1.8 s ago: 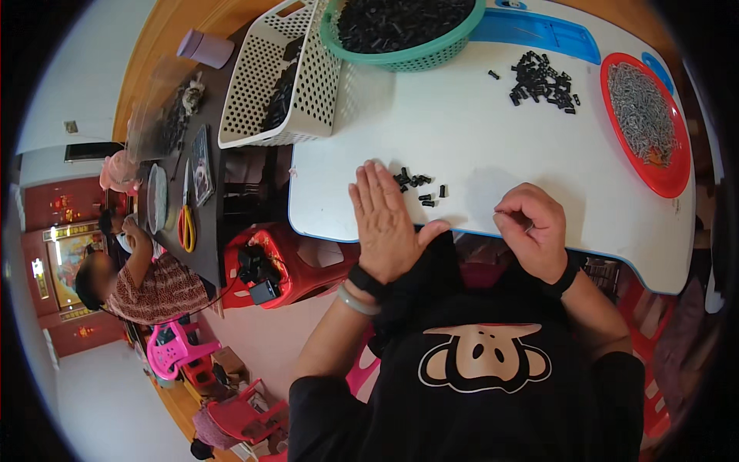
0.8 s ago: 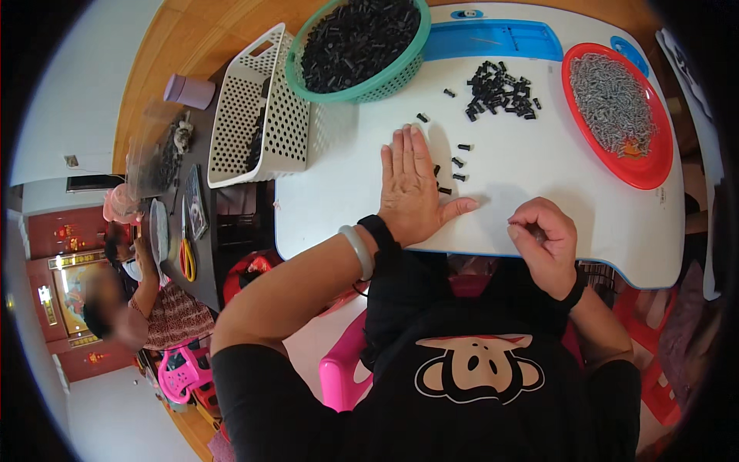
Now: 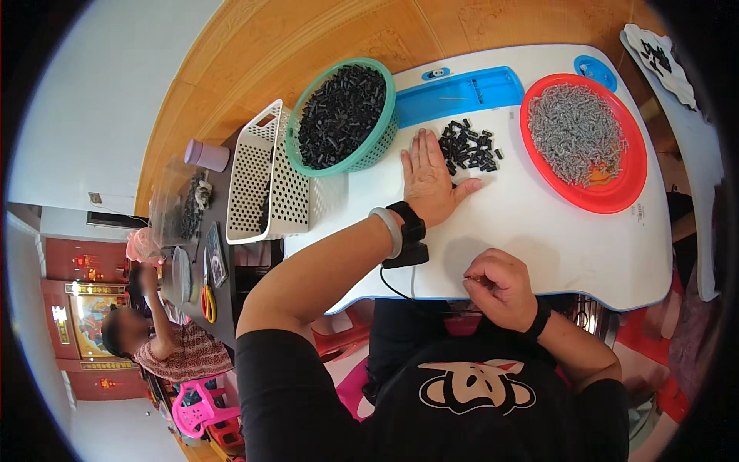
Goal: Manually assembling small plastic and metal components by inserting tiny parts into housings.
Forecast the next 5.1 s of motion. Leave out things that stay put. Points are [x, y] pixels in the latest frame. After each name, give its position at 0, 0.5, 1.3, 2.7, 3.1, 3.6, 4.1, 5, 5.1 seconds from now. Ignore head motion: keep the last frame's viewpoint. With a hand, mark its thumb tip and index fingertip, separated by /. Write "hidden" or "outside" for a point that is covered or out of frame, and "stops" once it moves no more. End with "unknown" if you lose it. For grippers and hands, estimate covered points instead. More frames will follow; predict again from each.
small bunch of black plastic inserts: [450, 162] [449, 178] [439, 180] hidden hidden hidden hidden hidden hidden
handful of black plastic housings: hidden hidden hidden [339, 127] [328, 121] [291, 146] [374, 221] [374, 233] [374, 233]
left hand: [480, 190]/[427, 135] [447, 172]/[433, 144] [375, 130]/[350, 110] [351, 120]/[341, 128] [337, 114]/[330, 120] [304, 135]/[306, 144] [381, 221]/[370, 224] [369, 216]/[363, 213] [358, 212]/[360, 213]
right hand: [471, 284]/[472, 282] [472, 281]/[474, 280] [453, 273]/[455, 269] [471, 169]/[469, 172] stops

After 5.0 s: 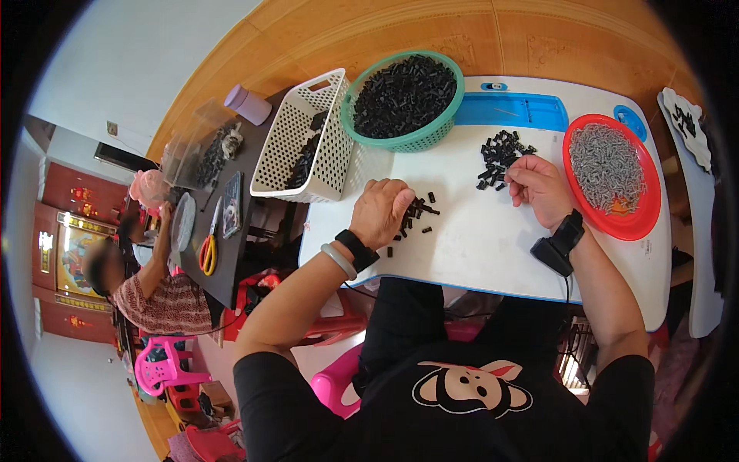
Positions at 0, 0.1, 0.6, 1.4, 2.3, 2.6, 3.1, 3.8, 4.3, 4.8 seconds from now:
black cylindrical plastic housing: hidden hidden [520, 244] [520, 244] [520, 244] [520, 244] [520, 244] [494, 259] [471, 271] [420, 370]
left hand: [413, 196]/[403, 194] [403, 189]/[401, 193] [362, 193]/[358, 187] [363, 184]/[352, 165] [353, 178]/[355, 173] [372, 197]/[375, 191] [474, 252]/[483, 236] [493, 257]/[497, 248] [472, 285]/[472, 269] [393, 402]/[410, 367]

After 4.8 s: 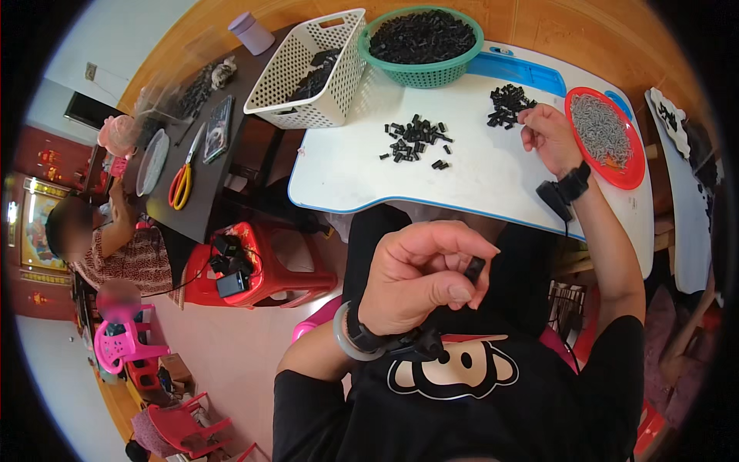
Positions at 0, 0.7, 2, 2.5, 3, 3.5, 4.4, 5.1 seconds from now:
black cylindrical plastic housing: [473, 269] [461, 270] hidden [445, 266] [449, 256] [460, 245] [431, 227] [438, 249]
small metal spring: hidden [477, 250] [458, 275] [445, 269] hidden hidden hidden hidden
small black plastic insert: hidden hidden hidden hidden hidden hidden [434, 137] [420, 232]
left hand: [469, 294]/[483, 246] [452, 285]/[451, 254] [407, 241]/[417, 245] [399, 246]/[409, 255] [407, 242]/[414, 249] [428, 247]/[442, 237] [403, 244]/[409, 223] [415, 265]/[416, 231]
right hand: [529, 120]/[533, 124] [475, 257]/[480, 246] [459, 285]/[452, 270] [448, 278]/[440, 261] [445, 265]/[435, 244] [458, 238]/[442, 219] [447, 141]/[440, 140] [433, 237]/[423, 213]

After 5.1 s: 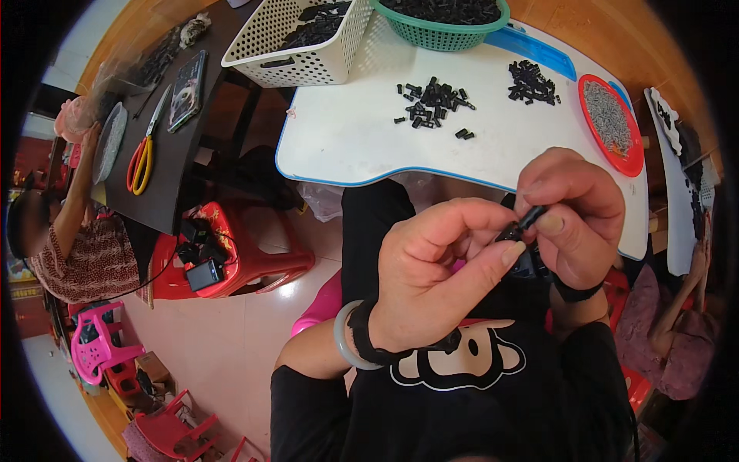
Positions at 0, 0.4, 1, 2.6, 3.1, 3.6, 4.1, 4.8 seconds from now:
black cylindrical plastic housing: [509, 233] [512, 236] [512, 233] [522, 235] [526, 280] [516, 237] [528, 211] [544, 204]
small black plastic insert: [531, 217] [534, 225] [529, 224] [513, 236] [514, 230] [515, 224] [517, 218] hidden
left hand: [512, 256]/[511, 214] [509, 256]/[511, 227] [500, 252]/[505, 223] [508, 251]/[513, 228] [486, 265]/[510, 243] [495, 249]/[506, 227] [499, 247]/[505, 214] [473, 253]/[471, 220]
right hand: [549, 224]/[536, 194] [542, 236]/[537, 206] [538, 232]/[532, 206] [546, 221]/[491, 231] [520, 295]/[505, 246] [524, 238]/[492, 231] [549, 192]/[505, 222] [580, 175]/[528, 215]

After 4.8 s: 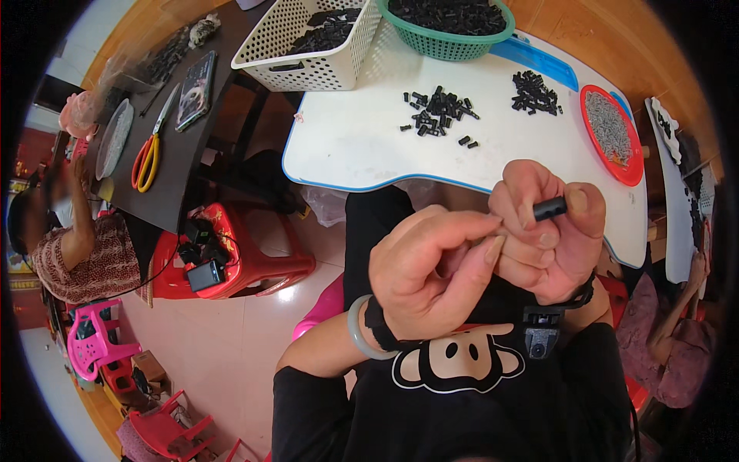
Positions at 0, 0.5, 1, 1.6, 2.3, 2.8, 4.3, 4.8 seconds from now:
black cylindrical plastic housing: [550, 208] [554, 196] [503, 187] [369, 8] hidden hidden hidden hidden
black cylindrical plastic housing: [464, 141] [464, 141] [464, 141] [464, 141] [464, 141] [460, 136] [498, 202] [495, 197]
right hand: [583, 181]/[534, 218] [578, 175]/[544, 207] [521, 174]/[497, 197] [368, 26]/[376, 25] [474, 134]/[473, 126] [462, 142]/[463, 138] [609, 162]/[611, 162] [606, 161]/[606, 159]

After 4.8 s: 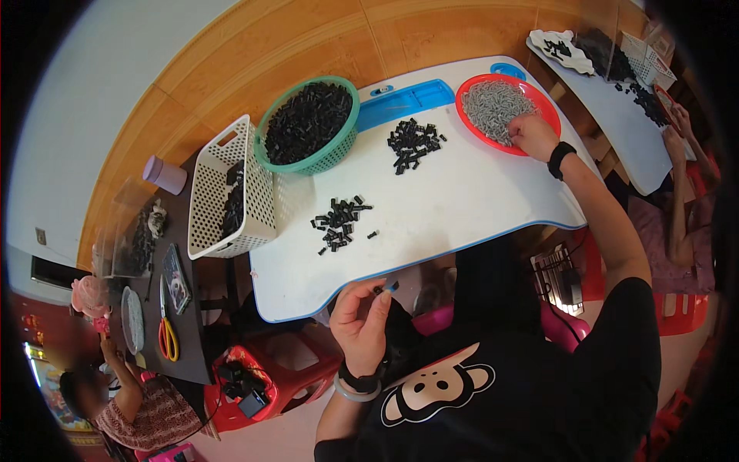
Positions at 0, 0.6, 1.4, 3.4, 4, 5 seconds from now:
black cylindrical plastic housing: [387, 288] [393, 281] hidden [402, 332] [409, 341] [369, 321]
small metal spring: hidden hidden hidden [425, 316] [424, 326] [397, 321]
left hand: [385, 297]/[381, 286] [387, 287]/[385, 280] [394, 283]/[392, 277] [421, 326]/[408, 309] [414, 326]/[411, 321] [379, 326]/[393, 321]
right hand: [517, 141]/[515, 139] [523, 132]/[523, 130] [517, 140]/[513, 138] [443, 314]/[436, 306] [428, 327]/[432, 327] [449, 236]/[451, 233]

